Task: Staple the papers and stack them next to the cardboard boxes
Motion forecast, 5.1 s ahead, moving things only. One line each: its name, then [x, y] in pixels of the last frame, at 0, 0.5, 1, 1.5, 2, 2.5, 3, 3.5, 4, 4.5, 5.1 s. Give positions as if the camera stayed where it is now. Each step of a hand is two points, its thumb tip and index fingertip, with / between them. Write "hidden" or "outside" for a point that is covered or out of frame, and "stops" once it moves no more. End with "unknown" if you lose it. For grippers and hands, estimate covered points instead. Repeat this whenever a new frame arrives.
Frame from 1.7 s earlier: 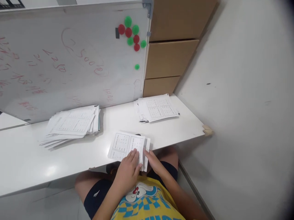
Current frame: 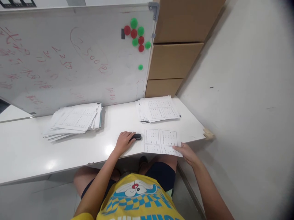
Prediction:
black stapler: [133, 137] [134, 136] [134, 135] [129, 140] [119, 147] stops
paper set with printed grids: [162, 142] [156, 143] [155, 141] [159, 127] [162, 110] stops
paper set with handwriting and grids: hidden hidden hidden hidden [77, 118] [91, 129] [132, 134] [132, 136] [134, 121] [130, 123] [128, 127]
left hand: [135, 138]/[136, 132] [135, 138]/[137, 132] [132, 138]/[138, 134] [129, 142]/[133, 136] [90, 127]/[87, 120] [104, 138]/[105, 139] [88, 131]/[89, 129] [98, 131]/[101, 131] [140, 139]/[141, 134] [118, 129]/[117, 124] [117, 129]/[118, 128]
right hand: [171, 146]/[169, 143] [167, 147]/[165, 144] [166, 144]/[164, 142] [172, 124]/[169, 124] [172, 111]/[179, 100] [126, 133]/[125, 128] [144, 134]/[144, 130] [144, 137]/[143, 131] [145, 127]/[144, 124] [144, 125]/[144, 119] [141, 128]/[141, 125]

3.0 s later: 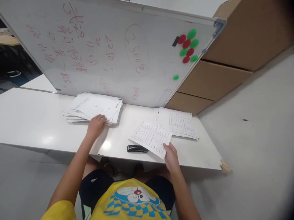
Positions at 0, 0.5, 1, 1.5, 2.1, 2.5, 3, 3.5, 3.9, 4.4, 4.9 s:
black stapler: [137, 149] [137, 149] [137, 149] [137, 149] [137, 149] [141, 147] [143, 147] [143, 146] [143, 144] [142, 145] [140, 146]
paper set with handwriting and grids: [151, 138] [150, 140] [159, 126] [151, 127] [148, 130] [170, 148] [172, 158] [166, 156] [165, 154] [171, 157] [182, 123]
left hand: [106, 121]/[107, 120] [117, 124]/[119, 125] [159, 146]/[161, 141] [136, 128]/[135, 124] [136, 128]/[136, 127] [141, 145]/[141, 136] [141, 148]/[142, 145] [141, 147]/[142, 144] [141, 149]/[150, 145] [142, 150]/[150, 144] [108, 118]/[104, 110]
right hand: [163, 143]/[162, 138] [162, 145]/[161, 139] [168, 136]/[166, 133] [164, 133]/[165, 128] [160, 135]/[160, 132] [185, 152]/[180, 149] [186, 161]/[182, 160] [179, 158]/[174, 156] [179, 157]/[174, 156] [187, 156]/[183, 157] [192, 126]/[200, 122]

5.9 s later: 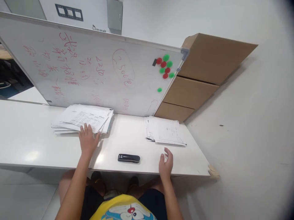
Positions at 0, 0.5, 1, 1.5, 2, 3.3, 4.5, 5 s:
paper set with dense printed tables: [85, 120] [124, 149] [142, 159] [154, 162] [153, 158] [150, 146] [142, 134] [142, 139]
left hand: [98, 134]/[93, 126] [118, 160]/[126, 154] [103, 131]/[101, 124] [118, 141]/[119, 137] [140, 161]/[148, 153] [98, 122]/[100, 118] [129, 139]/[128, 133] [128, 137]/[127, 132]
right hand: [164, 155]/[166, 148] [144, 155]/[140, 148] [153, 157]/[153, 152] [166, 164]/[167, 159] [167, 163]/[168, 157] [161, 147]/[161, 145] [151, 145]/[153, 140] [151, 149]/[150, 145]

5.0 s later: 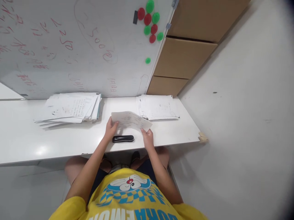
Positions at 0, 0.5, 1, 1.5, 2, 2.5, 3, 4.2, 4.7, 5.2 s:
paper set with dense printed tables: [131, 120] [151, 146] [152, 146] [148, 145] [154, 142] [159, 107] stops
paper set with thin printed border: hidden hidden hidden hidden hidden hidden [95, 111] [132, 117] [126, 119] [132, 120]
left hand: [117, 121]/[116, 116] [128, 139]/[128, 134] [128, 138]/[127, 133] [129, 139]/[130, 133] [127, 138]/[129, 132] [88, 117]/[84, 111] [103, 126]/[106, 120] [135, 127]/[138, 127] [133, 119]/[131, 125] [73, 102]/[78, 102]
right hand: [142, 128]/[141, 125] [163, 150]/[163, 147] [164, 149]/[163, 146] [160, 147]/[158, 143] [167, 143]/[166, 140] [171, 111]/[176, 104] [142, 121]/[142, 117] [142, 119]/[140, 116] [136, 123]/[137, 119] [142, 125]/[142, 121]

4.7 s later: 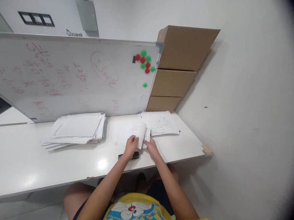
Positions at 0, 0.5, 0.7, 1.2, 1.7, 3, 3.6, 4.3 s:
paper set with thin printed border: [133, 135] [138, 137] [137, 137] [136, 140] [136, 139] [151, 163] [162, 124] [164, 122]
paper set with printed paragraphs: hidden hidden hidden [79, 124] [79, 124] [79, 124] [79, 123] [123, 143]
left hand: [139, 136]/[138, 141] [88, 123]/[92, 123] [90, 128]/[90, 128] [124, 136]/[122, 133] [123, 135]/[123, 135] [134, 153]/[136, 152] [92, 134]/[88, 127] [126, 162]/[135, 157]
right hand: [142, 139]/[142, 135] [148, 141]/[147, 137] [147, 142]/[147, 139] [150, 141]/[150, 137] [150, 140]/[149, 137] [164, 160]/[160, 157] [172, 124]/[174, 119] [130, 142]/[128, 141]

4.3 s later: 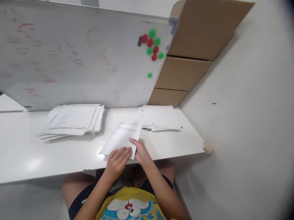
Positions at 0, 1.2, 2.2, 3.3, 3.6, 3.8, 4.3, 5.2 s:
black stapler: [129, 151] [129, 151] [135, 148] [128, 153] stops
paper set with printed paragraphs: [122, 139] [149, 133] [156, 157] [165, 120] [165, 120] [165, 120] hidden hidden
paper set with black ink marks: hidden hidden hidden [79, 120] [83, 121] [101, 124] [100, 121] [92, 122]
left hand: [125, 159]/[134, 154] [126, 133]/[128, 130] [134, 151]/[139, 144] [94, 134]/[97, 130] [85, 128]/[74, 124] [106, 134]/[99, 128] [80, 123]/[80, 122] [72, 132]/[74, 134]
right hand: [130, 138]/[128, 136] [162, 137]/[160, 134] [168, 157]/[164, 151] [148, 129]/[149, 121] [124, 134]/[124, 128] [112, 131]/[112, 130] [114, 125]/[114, 123] [110, 120]/[109, 119]

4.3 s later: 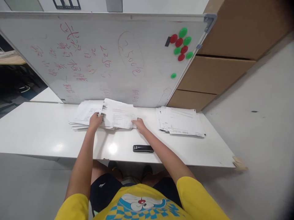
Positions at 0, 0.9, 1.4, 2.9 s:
paper set with black ink marks: [119, 114] [113, 115] [108, 116] [155, 132]
left hand: [102, 115]/[101, 113] [96, 122]/[97, 123] [86, 117]/[84, 122] [138, 136]/[140, 134]
right hand: [131, 121]/[131, 118] [128, 114]/[127, 114] [126, 115]/[125, 114] [164, 134]/[166, 128]

